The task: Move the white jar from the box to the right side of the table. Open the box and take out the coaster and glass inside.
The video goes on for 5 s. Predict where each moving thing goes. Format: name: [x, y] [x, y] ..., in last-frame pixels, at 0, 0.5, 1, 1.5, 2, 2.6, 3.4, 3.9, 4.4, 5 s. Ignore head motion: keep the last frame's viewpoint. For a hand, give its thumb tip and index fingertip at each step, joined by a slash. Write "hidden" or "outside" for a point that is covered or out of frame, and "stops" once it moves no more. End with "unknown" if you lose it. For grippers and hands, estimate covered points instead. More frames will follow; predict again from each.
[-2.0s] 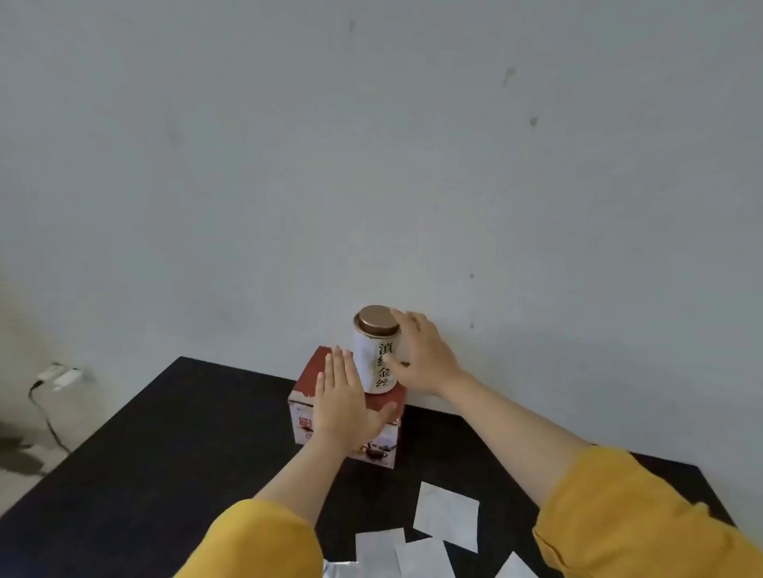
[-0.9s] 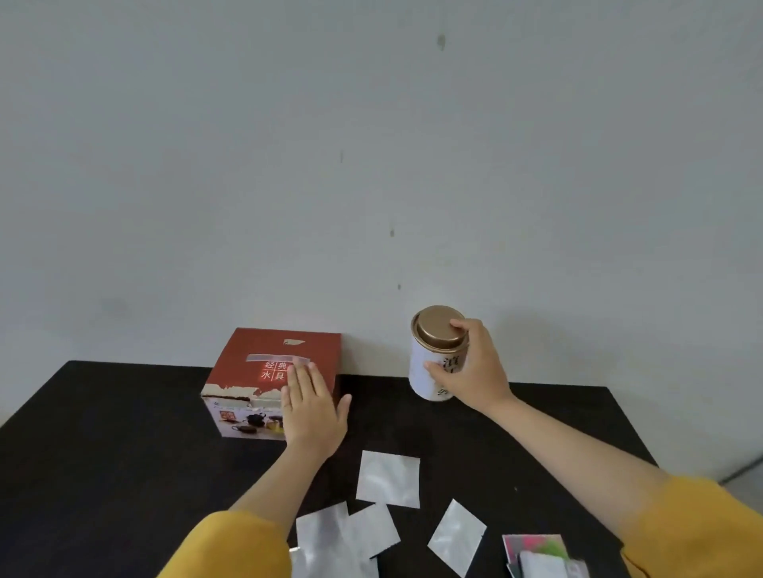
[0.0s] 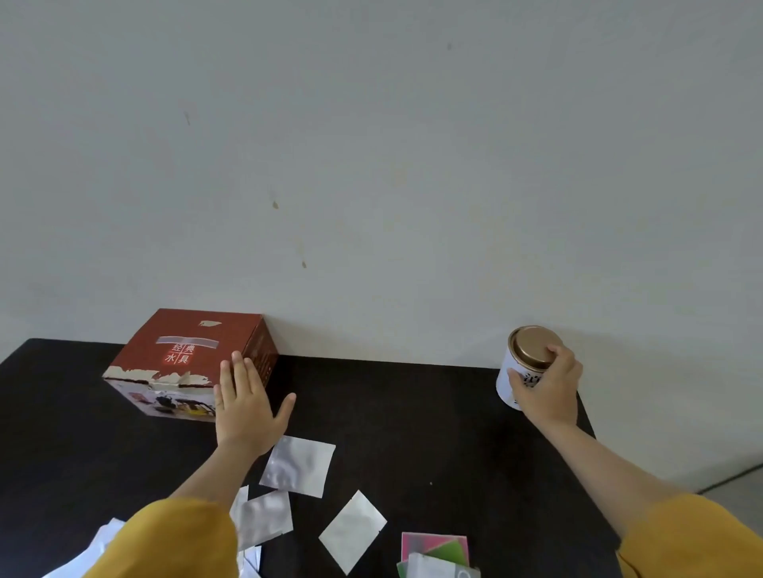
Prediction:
red cardboard box: [191, 366] [191, 366] [191, 366] [191, 366] [191, 366] [192, 369] [181, 375] [130, 421] [108, 413] [161, 407]
left hand: [293, 394]/[246, 360] [301, 398]/[247, 362] [289, 393]/[246, 355] [167, 395]/[159, 350] [146, 415]/[143, 357] [150, 387]/[146, 356] [150, 400]/[122, 367] [84, 447]/[58, 409] [61, 347]/[42, 301] [124, 359]/[135, 328]
right hand: [509, 375]/[548, 348] [513, 376]/[553, 349] [459, 387]/[487, 348] [204, 412]/[227, 369] [166, 422]/[183, 376] [158, 432]/[180, 386] [173, 407]/[207, 372] [102, 473]/[178, 411] [108, 363]/[182, 315] [159, 378]/[197, 351]

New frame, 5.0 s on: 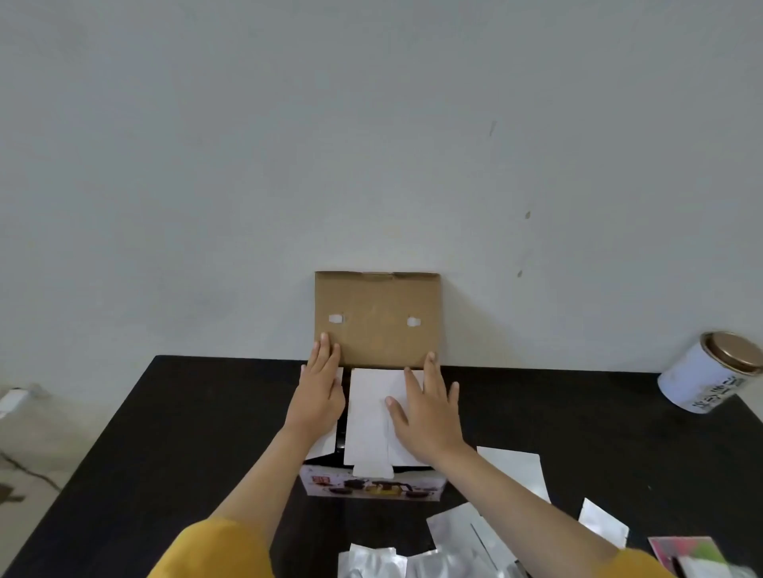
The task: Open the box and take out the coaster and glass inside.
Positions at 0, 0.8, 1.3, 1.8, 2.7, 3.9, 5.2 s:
round wooden coaster: hidden hidden [412, 422] [412, 422] [411, 420] [406, 404] [614, 399]
left hand: [334, 373]/[335, 341] [326, 381]/[334, 343] [331, 379]/[334, 342] [334, 379]/[336, 343] [326, 380]/[340, 335] [362, 407]/[318, 374] [451, 447]/[358, 396]
right hand: [389, 392]/[407, 363] [346, 432]/[378, 375] [442, 399]/[449, 364] [432, 411]/[466, 381] [390, 434]/[430, 391] [384, 429]/[417, 366] [580, 409]/[607, 391]

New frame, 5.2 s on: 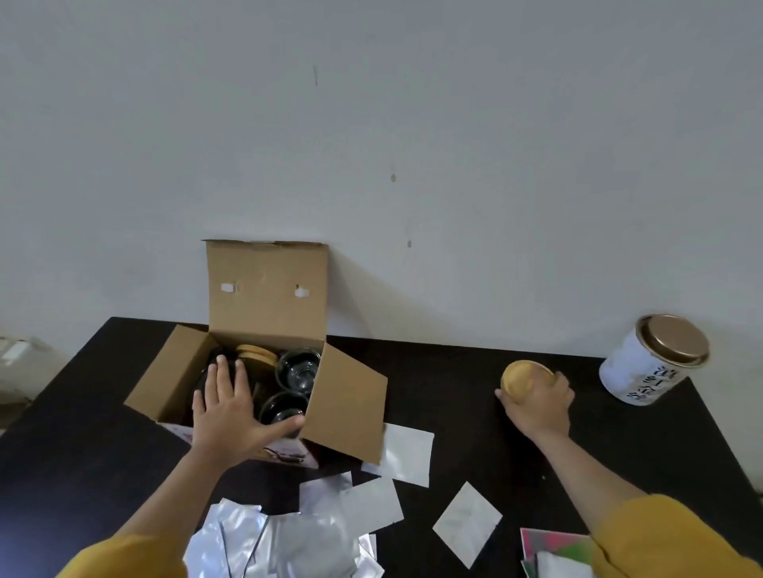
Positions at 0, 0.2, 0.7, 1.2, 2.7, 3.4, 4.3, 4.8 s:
round wooden coaster: [526, 383] [535, 372] [534, 368] [502, 379] stops
small glass cup with black handle: [299, 371] [299, 371] [299, 371] [299, 371] [580, 392] [570, 377] [576, 363] [576, 363]
left hand: [302, 418]/[240, 363] [302, 418]/[239, 362] [301, 417]/[241, 363] [295, 424]/[234, 359] [298, 426]/[241, 360] [302, 428]/[246, 362] [300, 426]/[243, 360] [286, 445]/[236, 362]
right hand: [496, 391]/[534, 374] [505, 380]/[540, 365] [493, 384]/[538, 355] [320, 371]/[334, 347] [555, 395]/[593, 388] [554, 384]/[585, 371] [487, 369]/[502, 333] [284, 400]/[287, 393]

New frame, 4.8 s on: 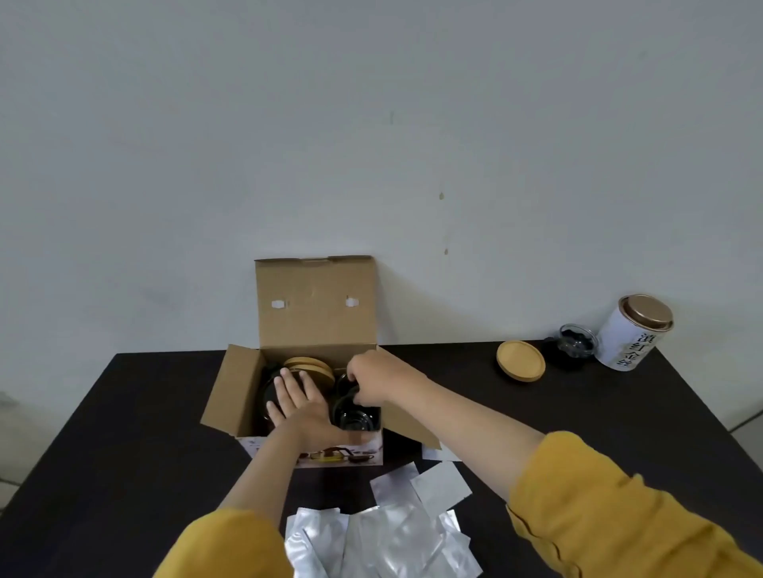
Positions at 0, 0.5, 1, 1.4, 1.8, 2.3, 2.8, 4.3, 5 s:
small glass cup with black handle: [355, 411] [352, 391] [476, 367] [599, 396] [596, 387] [588, 377] stops
small glass cup with black handle: [358, 385] [358, 385] [358, 385] [358, 385] [358, 385] [358, 385] [358, 385] [345, 381] [545, 400]
left hand: [373, 436]/[299, 372] [370, 450]/[299, 373] [383, 426]/[301, 370] stops
right hand: [358, 398]/[359, 392] [364, 371]/[356, 370] [486, 342]/[472, 345] [621, 384]/[603, 383] [617, 372]/[599, 371] [605, 363]/[596, 363] [520, 355]/[518, 344] [333, 391]/[343, 349] [539, 425]/[551, 398]

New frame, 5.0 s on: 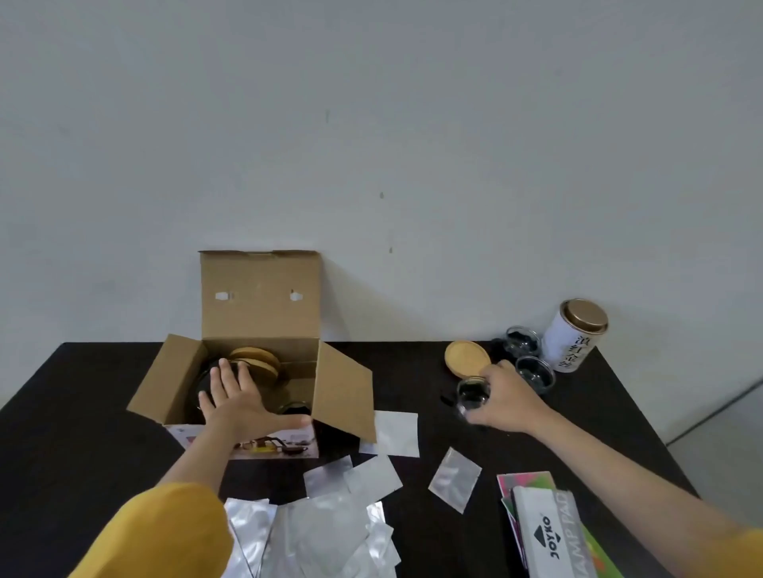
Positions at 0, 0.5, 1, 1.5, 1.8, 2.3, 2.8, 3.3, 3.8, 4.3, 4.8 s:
small glass cup with black handle: [473, 396] [539, 418] [543, 409] stops
small glass cup with black handle: [294, 410] [294, 410] [294, 410] [294, 410] [294, 410] [289, 381] [284, 350] [467, 371] [596, 384] [583, 387] [592, 392]
right hand: [464, 419]/[481, 394] [543, 443]/[542, 399] [549, 433]/[547, 385] [419, 399]/[420, 363] [285, 384]/[293, 363] [287, 404]/[285, 394] [273, 375]/[284, 335] [453, 381]/[461, 360] [580, 384]/[600, 385] [563, 392]/[590, 388] [528, 369]/[547, 358]

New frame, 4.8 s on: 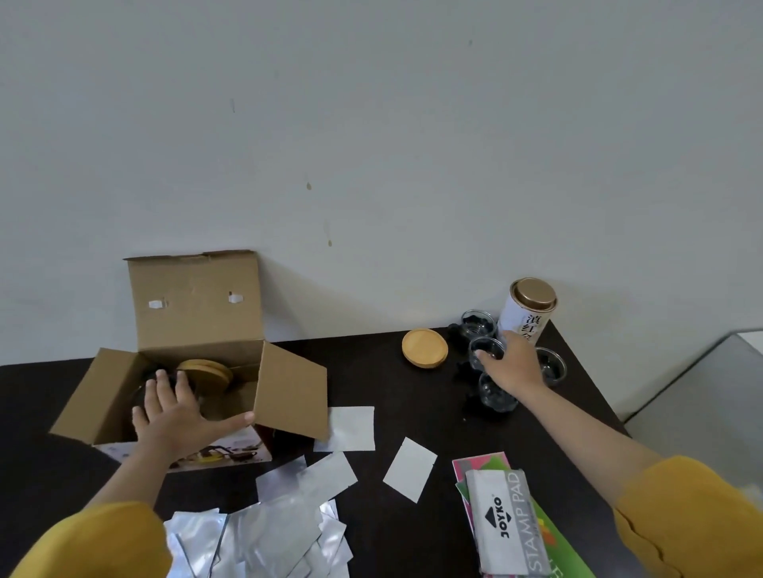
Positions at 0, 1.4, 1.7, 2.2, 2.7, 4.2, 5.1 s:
stack of wooden coasters: [205, 374] [188, 365] [181, 362] [223, 331] [335, 365] [285, 385] [285, 385]
glass teapot with black lid: [161, 399] [161, 399] [161, 399] [161, 399] [161, 399] [152, 401] [215, 324]
left hand: [251, 415]/[182, 371] [187, 435]/[166, 368] [185, 433]/[165, 367] [192, 436]/[171, 392] [193, 434]/[171, 387] [148, 445]/[103, 386] [130, 440]/[82, 379]
right hand: [477, 352]/[496, 339] [180, 356]/[227, 372] [176, 354]/[233, 365] [229, 317]/[274, 328] [335, 361]/[359, 372] [136, 429]/[166, 357] [207, 348]/[241, 276]

